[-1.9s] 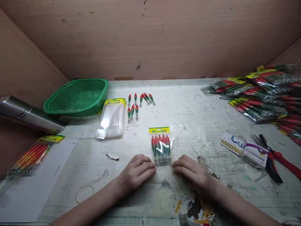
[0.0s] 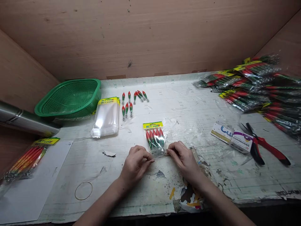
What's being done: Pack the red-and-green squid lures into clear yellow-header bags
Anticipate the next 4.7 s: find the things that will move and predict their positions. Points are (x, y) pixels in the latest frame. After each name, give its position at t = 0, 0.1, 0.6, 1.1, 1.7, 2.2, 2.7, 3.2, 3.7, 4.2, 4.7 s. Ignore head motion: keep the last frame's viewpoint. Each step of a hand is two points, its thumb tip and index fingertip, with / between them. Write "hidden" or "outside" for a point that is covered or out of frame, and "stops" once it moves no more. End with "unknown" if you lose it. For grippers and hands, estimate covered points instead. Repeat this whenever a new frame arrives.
filled yellow-header lure packet: (155, 139) (154, 140) (156, 139) (155, 139) (155, 137) (255, 62) hidden hidden hidden hidden hidden
clear yellow-header bag: (106, 117) (106, 117) (106, 117) (106, 117) (106, 117) (106, 117) (107, 114) (107, 112) (76, 121) (68, 122) (72, 119)
left hand: (151, 158)/(152, 161) (151, 158)/(152, 161) (151, 157)/(151, 161) (148, 146)/(147, 153) (155, 142)/(145, 146) unknown
right hand: (169, 149)/(169, 154) (170, 149)/(169, 154) (170, 149)/(169, 154) (167, 144)/(168, 150) (162, 142)/(167, 144) (259, 76)/(254, 82) (203, 114)/(204, 109) (144, 139)/(146, 135) (124, 129)/(122, 126) (132, 128)/(131, 133) (130, 123)/(133, 120)

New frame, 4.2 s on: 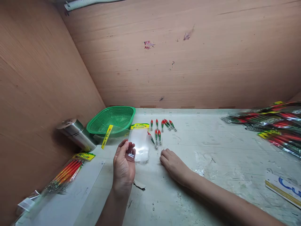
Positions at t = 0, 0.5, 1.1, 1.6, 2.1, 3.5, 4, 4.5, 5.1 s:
clear yellow-header bag: (119, 143) (122, 140) (122, 139) (122, 142) (120, 141) hidden hidden (133, 145) (121, 141)
right hand: (162, 158)/(161, 163) (159, 151)/(162, 149) (207, 153)/(204, 144) (208, 127)/(211, 122) (168, 173)/(165, 153) (184, 180)/(185, 158) (231, 195)/(236, 172) (265, 216)/(274, 196) outside/(159, 179)

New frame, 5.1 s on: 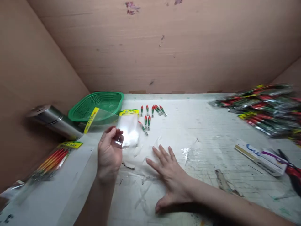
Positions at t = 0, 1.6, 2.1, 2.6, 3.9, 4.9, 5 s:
clear yellow-header bag: (104, 127) hidden (106, 129) (134, 138) (145, 143) (127, 141) (127, 140)
red-and-green squid lure: (142, 127) (142, 127) (143, 129) (171, 146) (157, 151) (128, 146) (129, 144)
right hand: (157, 212)/(147, 160) outside (149, 134)/(150, 135) (182, 154)/(185, 156) (174, 153)/(168, 145) (146, 126)/(149, 127) (149, 127)/(152, 128)

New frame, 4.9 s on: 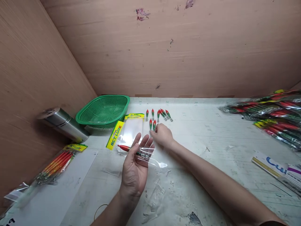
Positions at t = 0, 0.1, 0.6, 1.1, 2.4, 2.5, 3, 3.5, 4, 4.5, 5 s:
clear yellow-header bag: (132, 147) (132, 145) (137, 146) (146, 147) (144, 146) (145, 147) (145, 147) (145, 147) (139, 148) (140, 149) (147, 149)
red-and-green squid lure: (133, 151) (133, 149) (137, 152) (145, 155) (149, 156) (150, 157) (148, 156) (148, 156) (139, 156) (139, 156) (148, 158)
red-and-green squid lure: (154, 125) (156, 124) (179, 139) (167, 157) (157, 150) (156, 149) (150, 149) (150, 147) (142, 149) (144, 149) (149, 152)
red-and-green squid lure: (168, 115) (168, 115) (168, 115) (168, 115) (168, 115) (168, 115) (168, 115) (168, 115) (168, 115) (184, 120) (163, 154)
left hand: (137, 142)/(139, 135) (137, 142)/(139, 134) (141, 143)/(144, 137) (147, 144)/(153, 138) (152, 145)/(156, 139) (154, 147)/(158, 139) (153, 146)/(157, 141) (154, 147)/(158, 141) (142, 143)/(147, 137) (144, 142)/(149, 138) (150, 145)/(157, 140)
right hand: (151, 130)/(155, 132) (154, 132)/(157, 133) (190, 146)/(188, 146) (181, 166)/(175, 164) (177, 159)/(169, 150) (178, 157)/(170, 150) (175, 160)/(163, 153) (169, 155)/(165, 155) (172, 121)/(173, 121) (195, 129)/(194, 131) (180, 162)/(174, 159)

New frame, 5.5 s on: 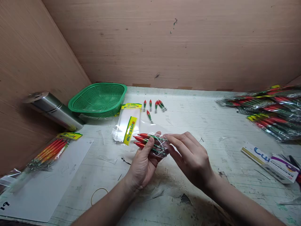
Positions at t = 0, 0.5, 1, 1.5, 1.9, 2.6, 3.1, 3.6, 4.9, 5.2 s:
clear yellow-header bag: (146, 140) (144, 139) (136, 138) (139, 138) (144, 140) (144, 141) (143, 140) (141, 139) (150, 145) (152, 145)
red-and-green squid lure: (147, 148) (146, 147) (138, 146) (140, 146) (145, 149) (146, 151) (144, 148) (142, 147) (151, 155) (152, 155)
red-and-green squid lure: (148, 143) (147, 142) (138, 141) (140, 141) (145, 144) (146, 146) (144, 143) (142, 142) (151, 150) (152, 150)
red-and-green squid lure: (153, 138) (150, 137) (139, 136) (141, 136) (146, 139) (147, 140) (145, 138) (143, 138) (153, 145) (154, 145)
red-and-green squid lure: (162, 105) (162, 105) (162, 106) (180, 106) (174, 141) (156, 135) (148, 134) (145, 133) (155, 140) (156, 140)
red-and-green squid lure: (160, 105) (160, 105) (160, 105) (160, 105) (160, 105) (160, 105) (160, 105) (168, 109) (162, 137) (164, 137)
left hand: (153, 137)/(158, 133) (148, 135)/(155, 129) (139, 131)/(146, 125) (142, 131)/(148, 127) (148, 135)/(153, 130) (149, 136)/(155, 131) (146, 134)/(151, 129) (144, 133)/(149, 128) (156, 140)/(158, 133) (156, 140)/(158, 133)
right hand: (170, 145)/(163, 139) (171, 144)/(163, 140) (167, 109)/(167, 109) (186, 114)/(188, 116) (191, 149)/(185, 148) (177, 144)/(173, 144) (182, 118)/(179, 118) (174, 112)/(174, 112) (181, 147)/(179, 142) (182, 146)/(186, 147)

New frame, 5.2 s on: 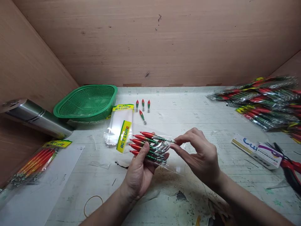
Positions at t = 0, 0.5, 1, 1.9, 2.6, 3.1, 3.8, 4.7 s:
clear yellow-header bag: (143, 146) (144, 146) (157, 155) (179, 158) (179, 155) (178, 154) (178, 153) (176, 157)
red-and-green squid lure: (144, 156) (144, 157) (152, 162) hidden hidden hidden (172, 155) (170, 159)
red-and-green squid lure: (144, 151) (144, 152) (155, 159) hidden hidden hidden (176, 154) (173, 158)
red-and-green squid lure: (145, 146) (145, 147) (158, 156) hidden hidden hidden (179, 154) (177, 157)
red-and-green squid lure: (148, 141) (147, 141) (161, 152) (184, 155) (183, 153) (183, 153) (183, 153) (181, 157)
red-and-green squid lure: (154, 137) (150, 136) (165, 146) (189, 155) (188, 153) (188, 153) (187, 153) (184, 156)
left hand: (148, 141)/(150, 133) (147, 141)/(151, 133) (162, 148)/(167, 149) (180, 182)/(186, 161) (177, 180)/(185, 161) (174, 177)/(184, 160) (169, 185)/(186, 168) (176, 193)/(179, 192)
right hand: (173, 145)/(176, 145) (173, 146)/(172, 146) (184, 161)/(180, 163) (191, 178)/(193, 185) (187, 172)/(187, 179) (186, 171)/(185, 175) (195, 178)/(194, 170) (192, 192)/(195, 203)

